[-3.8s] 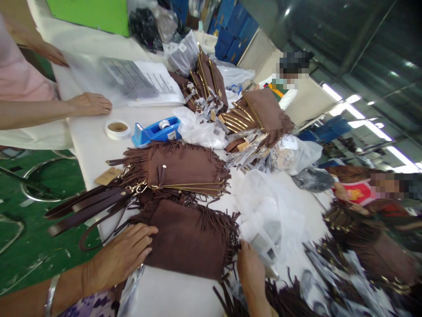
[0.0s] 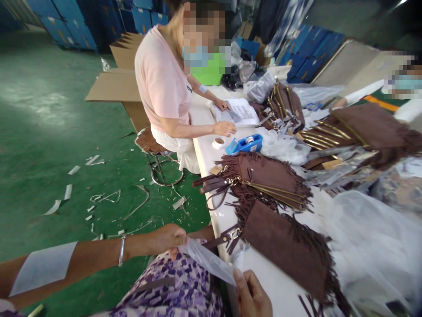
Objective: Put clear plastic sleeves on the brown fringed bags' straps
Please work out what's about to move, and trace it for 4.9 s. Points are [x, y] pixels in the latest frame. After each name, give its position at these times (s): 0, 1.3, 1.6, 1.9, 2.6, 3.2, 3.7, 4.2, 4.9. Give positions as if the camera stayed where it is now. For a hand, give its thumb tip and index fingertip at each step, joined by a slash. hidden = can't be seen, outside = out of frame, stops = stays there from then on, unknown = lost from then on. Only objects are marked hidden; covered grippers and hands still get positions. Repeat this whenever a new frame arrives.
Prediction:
brown fringed bag with strap: [285, 247] [279, 236] [279, 233] [277, 231] [279, 233] [279, 233] [283, 233] [282, 234] [285, 236]
clear plastic sleeve: [210, 260] [183, 248] [183, 243] [180, 241] [181, 240] [183, 243] [201, 235] [191, 244] [187, 237]
left hand: [190, 239]/[177, 250] [187, 244]/[181, 246] [182, 234]/[180, 241] [177, 231]/[175, 236] [177, 232]/[177, 237] [178, 236]/[178, 241] [199, 227]/[196, 235] [208, 227]/[214, 230] [209, 227]/[209, 232]
right hand: [238, 272]/[241, 297] [214, 250]/[209, 258] [206, 240]/[205, 243] [212, 235]/[212, 237] [211, 236]/[209, 239] [215, 236]/[214, 238] [207, 239]/[205, 237] [207, 240]/[206, 244] [207, 240]/[204, 245]

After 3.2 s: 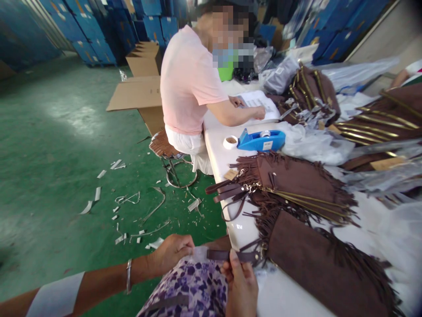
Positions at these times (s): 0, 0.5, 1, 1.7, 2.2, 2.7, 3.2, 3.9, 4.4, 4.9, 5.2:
brown fringed bag with strap: [316, 260] [323, 261] [323, 262] [327, 266] [328, 266] [325, 264] [324, 262] [323, 263] [328, 267] [325, 266] [323, 262]
clear plastic sleeve: [198, 254] [218, 248] [208, 258] [204, 251] [215, 254] [206, 250] [200, 253] [183, 271] [190, 275] [196, 264] [208, 262]
left hand: [192, 249]/[192, 255] [214, 244]/[211, 251] [224, 245]/[232, 248] [226, 246]/[226, 251] [219, 263]/[215, 258] [208, 248]/[202, 258] [202, 249]/[197, 260] [209, 257]/[209, 263] [230, 262]/[224, 274] [226, 247]/[217, 260] [236, 245]/[228, 260]
right hand: [233, 253]/[232, 254] [223, 258]/[222, 252] [224, 258]/[223, 260] [224, 258]/[221, 262] [225, 256]/[222, 262] [246, 258]/[236, 260] [244, 252]/[241, 247] [233, 251]/[233, 250] [227, 255]/[221, 259] [249, 257]/[249, 246] [252, 256]/[245, 250]

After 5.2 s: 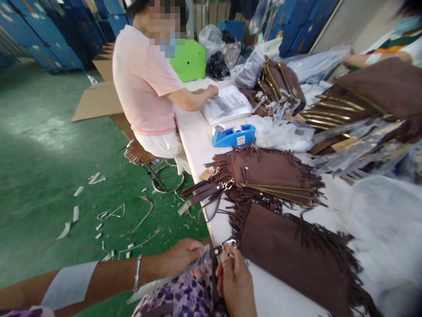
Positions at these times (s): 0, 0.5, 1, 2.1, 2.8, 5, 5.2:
clear plastic sleeve: [181, 271] [184, 275] [190, 271] [199, 263] [195, 270] hidden hidden
left hand: [209, 247]/[205, 263] [223, 245]/[217, 259] [219, 243]/[213, 250] [211, 255]/[209, 252] [209, 257]/[205, 259] unknown
right hand: [227, 255]/[223, 249] [220, 257]/[215, 257] [230, 255]/[225, 257] [221, 267]/[218, 269] [211, 260]/[208, 276] unknown

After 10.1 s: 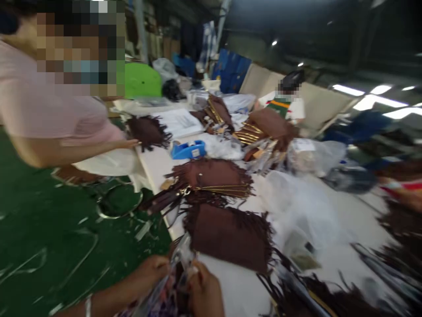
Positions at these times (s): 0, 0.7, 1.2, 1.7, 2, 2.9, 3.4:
clear plastic sleeve: [173, 264] [154, 288] [158, 281] [163, 275] [150, 287] [144, 295] [146, 290]
left hand: [173, 265]/[166, 284] [171, 255]/[167, 269] unknown
right hand: [189, 266]/[187, 264] [170, 271]/[166, 285] unknown

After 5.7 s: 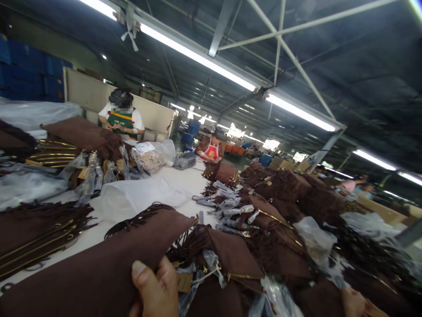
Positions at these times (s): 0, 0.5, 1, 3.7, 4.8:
brown fringed bag with strap: [99, 269] [144, 245] [209, 209] [184, 243] [209, 241]
clear plastic sleeve: hidden hidden [159, 277] [160, 256] [160, 256]
right hand: [137, 265]/[134, 263] [180, 230]/[171, 234] [220, 205]/[220, 205] [199, 231]/[199, 227] [242, 246]/[244, 247]

